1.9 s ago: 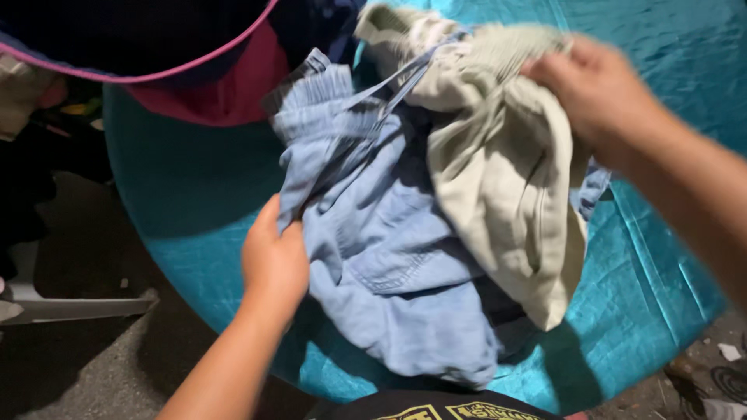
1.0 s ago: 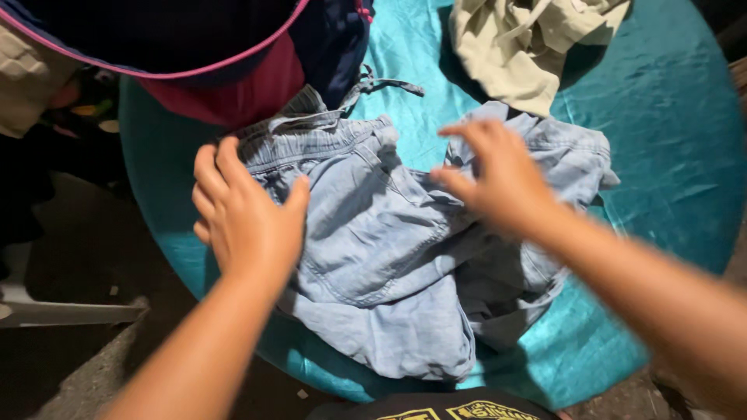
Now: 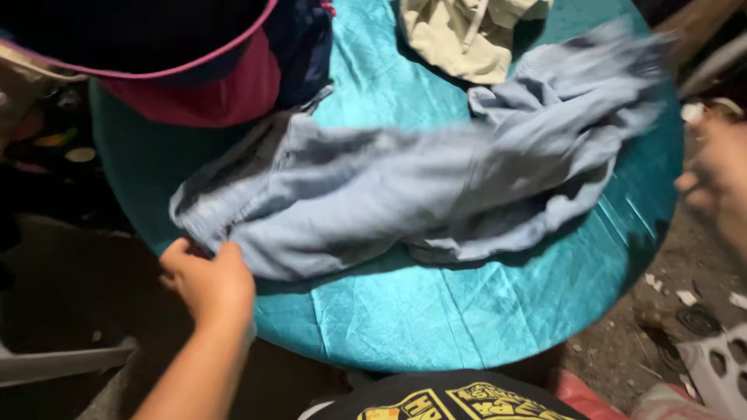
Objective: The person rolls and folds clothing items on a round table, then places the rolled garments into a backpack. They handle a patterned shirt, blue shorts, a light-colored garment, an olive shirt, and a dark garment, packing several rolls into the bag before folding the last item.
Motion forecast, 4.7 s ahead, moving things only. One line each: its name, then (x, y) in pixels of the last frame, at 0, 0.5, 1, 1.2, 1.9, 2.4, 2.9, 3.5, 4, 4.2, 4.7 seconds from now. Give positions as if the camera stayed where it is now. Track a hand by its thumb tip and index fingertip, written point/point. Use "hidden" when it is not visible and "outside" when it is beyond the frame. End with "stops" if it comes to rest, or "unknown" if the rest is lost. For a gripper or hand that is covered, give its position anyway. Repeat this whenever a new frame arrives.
light blue denim pants: (420, 187) (441, 199) (464, 198) (460, 198) (479, 175) (459, 146) (396, 159) (399, 176) (351, 221) (394, 212) (504, 189)
left hand: (221, 244)/(178, 233) (398, 194)/(387, 133) (384, 213)/(381, 188) (375, 238)/(356, 213) (262, 94)/(242, 102) (271, 224)/(210, 223) (173, 243)/(180, 216) (169, 256)/(184, 245) (116, 274)/(109, 281) (233, 205)/(200, 195) (627, 136)/(604, 85)
right hand: (680, 132)/(673, 141) (613, 205)/(603, 203) (559, 71)/(590, 48) (496, 113)/(517, 64) (696, 58)/(680, 64) (551, 145)/(533, 140) (453, 197)/(439, 197) (450, 171)/(447, 132) (372, 194)/(362, 168) (400, 147)/(381, 139) (654, 93)/(626, 101)

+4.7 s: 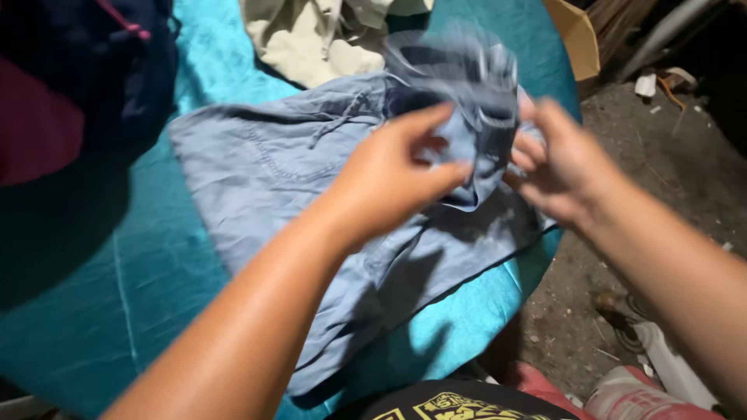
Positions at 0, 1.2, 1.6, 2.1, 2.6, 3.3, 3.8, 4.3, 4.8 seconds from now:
light blue denim pants: (368, 222) (395, 184) (389, 186) (399, 189) (404, 182) (464, 137) (462, 139) (432, 153) (401, 178)
left hand: (463, 172)/(449, 108) (286, 232)/(265, 228) (270, 252)/(262, 244) (241, 236)/(230, 165) (281, 164)/(284, 170) (448, 191)/(406, 186) (402, 195)/(403, 200) (430, 290)/(421, 192) (373, 218)/(358, 237)
right hand: (520, 105)/(503, 110) (558, 170)/(597, 135) (334, 268)/(336, 218) (342, 288)/(349, 236) (368, 226)/(363, 215) (579, 164)/(557, 171) (459, 277)/(451, 197) (454, 238)/(430, 209) (460, 253)/(450, 201)

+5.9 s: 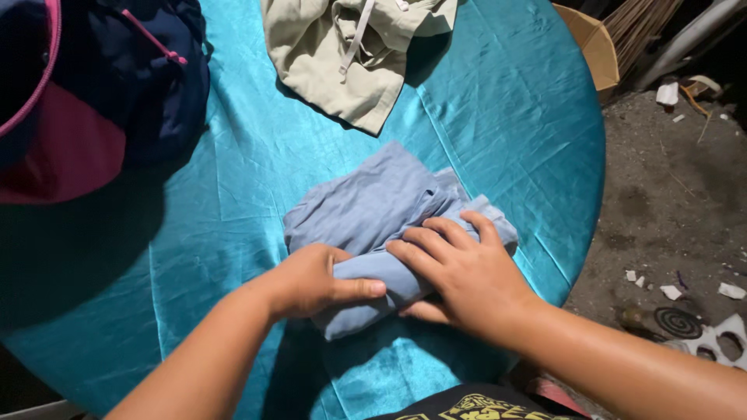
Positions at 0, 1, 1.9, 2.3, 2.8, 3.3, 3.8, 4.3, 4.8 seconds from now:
light blue denim pants: (385, 233) (381, 233) (257, 259) (214, 269) (76, 156) outside outside outside outside
navy and pink backpack: (93, 91) (93, 91) (93, 91) (93, 91) (93, 91) (87, 82) (35, 51) (79, 84) (30, 100)
left hand: (379, 294)/(361, 287) (279, 239)/(279, 256) (217, 232)/(263, 224) (131, 244)/(153, 215) outside outside outside outside (132, 222)/(150, 228)
right hand: (401, 313)/(388, 243) (367, 204)/(377, 213) (226, 269)/(248, 249) (148, 286)/(189, 267) outside/(65, 110) outside outside outside (262, 171)/(268, 147)

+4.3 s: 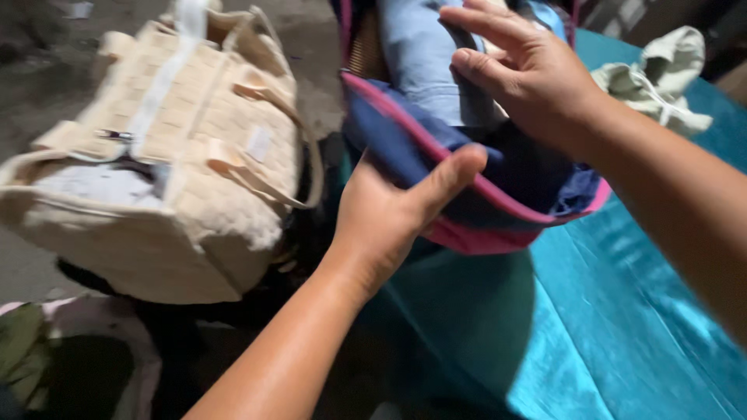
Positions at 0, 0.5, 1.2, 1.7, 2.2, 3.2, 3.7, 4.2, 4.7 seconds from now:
light blue denim pants: (432, 58) (262, 75) stops
pale green drawstring shorts: (654, 84) (654, 84) (581, 132) (607, 126) (620, 211) (597, 260) (683, 256) (668, 261) (674, 274)
navy and pink backpack: (479, 146) (393, 164) stops
left hand: (468, 160)/(449, 159) (545, 257)/(527, 266) (568, 271)/(571, 278) (585, 279)/(583, 281) (545, 262)/(516, 247) (524, 317)/(508, 332) (519, 264)/(503, 265) (512, 278)/(499, 294) (541, 291)/(536, 305)
right hand: (459, 58)/(446, 18) (631, 201)/(622, 182) (596, 150)/(600, 159) (608, 143)/(611, 140) (612, 236)/(591, 239) (614, 193)/(622, 209) outside/(744, 264) (690, 159)/(699, 131) (637, 185)/(645, 196)

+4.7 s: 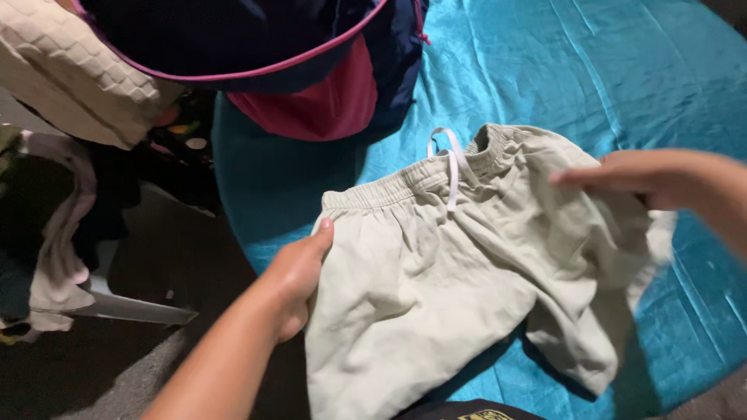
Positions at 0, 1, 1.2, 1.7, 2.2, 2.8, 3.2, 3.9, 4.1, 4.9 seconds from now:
pale green drawstring shorts: (467, 257) (526, 291) (496, 290) (567, 121) (478, 192) (490, 230) (480, 223) (479, 264) (472, 290) (452, 278)
left hand: (331, 219)/(352, 243) (460, 192)/(506, 208) (438, 203)/(452, 196) (445, 171)/(479, 131) (410, 239)/(404, 245) (436, 317)/(478, 252) (420, 291)/(428, 255) (431, 304)/(436, 238) (436, 270)/(421, 261) (417, 261)/(399, 252)
right hand: (551, 181)/(571, 204) (632, 226)/(557, 237) (565, 266)/(550, 240) (600, 225)/(658, 171) (506, 309)/(522, 241) (504, 302)/(492, 295) (472, 329)/(491, 263) (462, 279)/(483, 266) (463, 282)/(483, 271) (427, 261)/(446, 234)

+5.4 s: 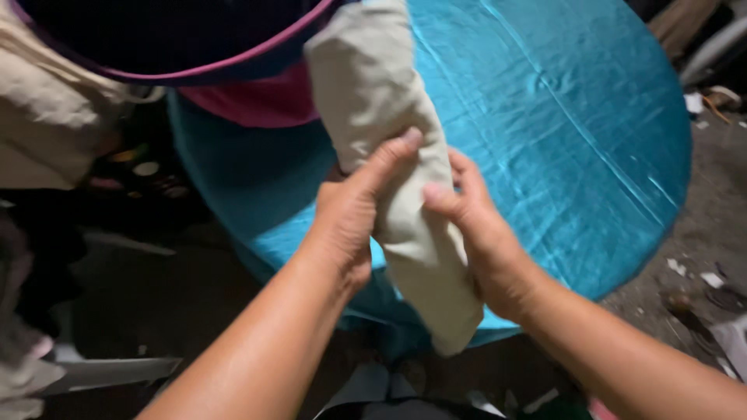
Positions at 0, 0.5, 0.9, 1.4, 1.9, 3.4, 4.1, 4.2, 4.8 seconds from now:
pale green drawstring shorts: (397, 175) (415, 55) outside outside outside hidden hidden hidden hidden
navy and pink backpack: (198, 49) (198, 49) outside outside outside hidden hidden hidden hidden
left hand: (412, 135)/(406, 131) (200, 60)/(172, 126) outside outside outside outside outside outside outside
right hand: (435, 186)/(429, 143) outside outside outside outside outside outside outside outside

